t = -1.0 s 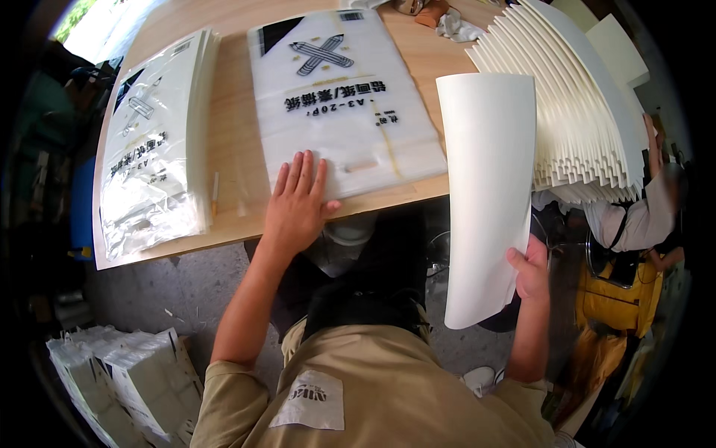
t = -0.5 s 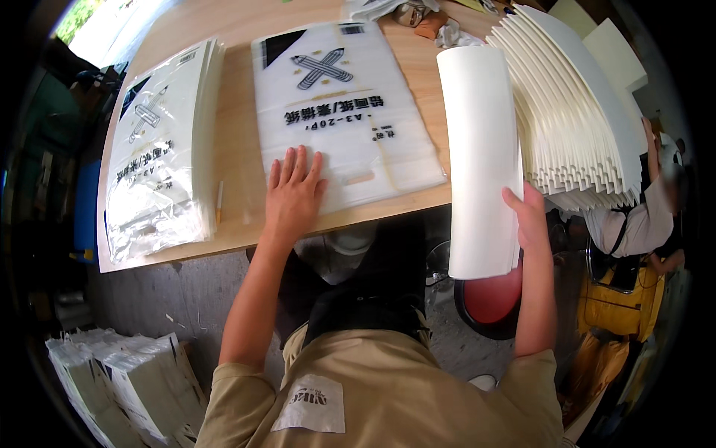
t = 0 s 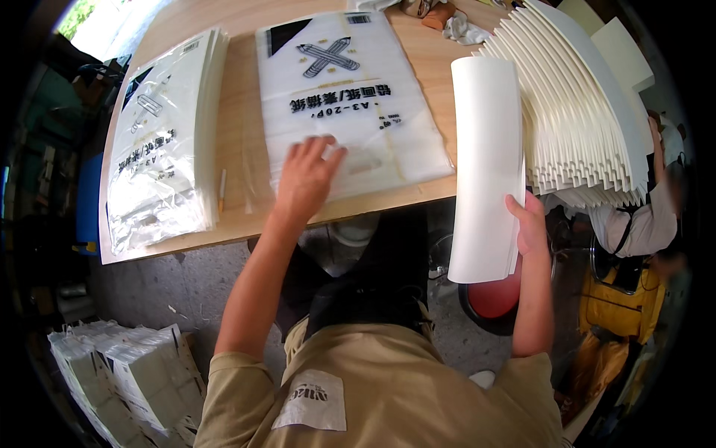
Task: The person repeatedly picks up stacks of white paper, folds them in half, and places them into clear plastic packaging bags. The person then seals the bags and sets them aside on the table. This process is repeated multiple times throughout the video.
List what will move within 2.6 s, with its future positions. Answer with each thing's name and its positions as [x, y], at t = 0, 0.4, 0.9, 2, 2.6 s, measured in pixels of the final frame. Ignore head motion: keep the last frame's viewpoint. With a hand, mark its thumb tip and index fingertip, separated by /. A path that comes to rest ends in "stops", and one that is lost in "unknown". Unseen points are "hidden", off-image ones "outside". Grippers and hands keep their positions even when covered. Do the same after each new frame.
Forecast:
folded stack of white paper: [489, 166] [489, 170] [488, 176] [430, 168] [429, 165]
clear printed plastic packaging bag: [346, 103] [347, 103] [345, 101] [340, 118] [327, 105]
left hand: [333, 165]/[338, 156] [347, 185]/[348, 174] [352, 168]/[334, 158] [293, 85]/[285, 101] [339, 150]/[344, 126]
right hand: [508, 195]/[503, 185] [507, 202]/[501, 191] [503, 212]/[496, 197] [442, 202]/[420, 189] [448, 210]/[432, 189]

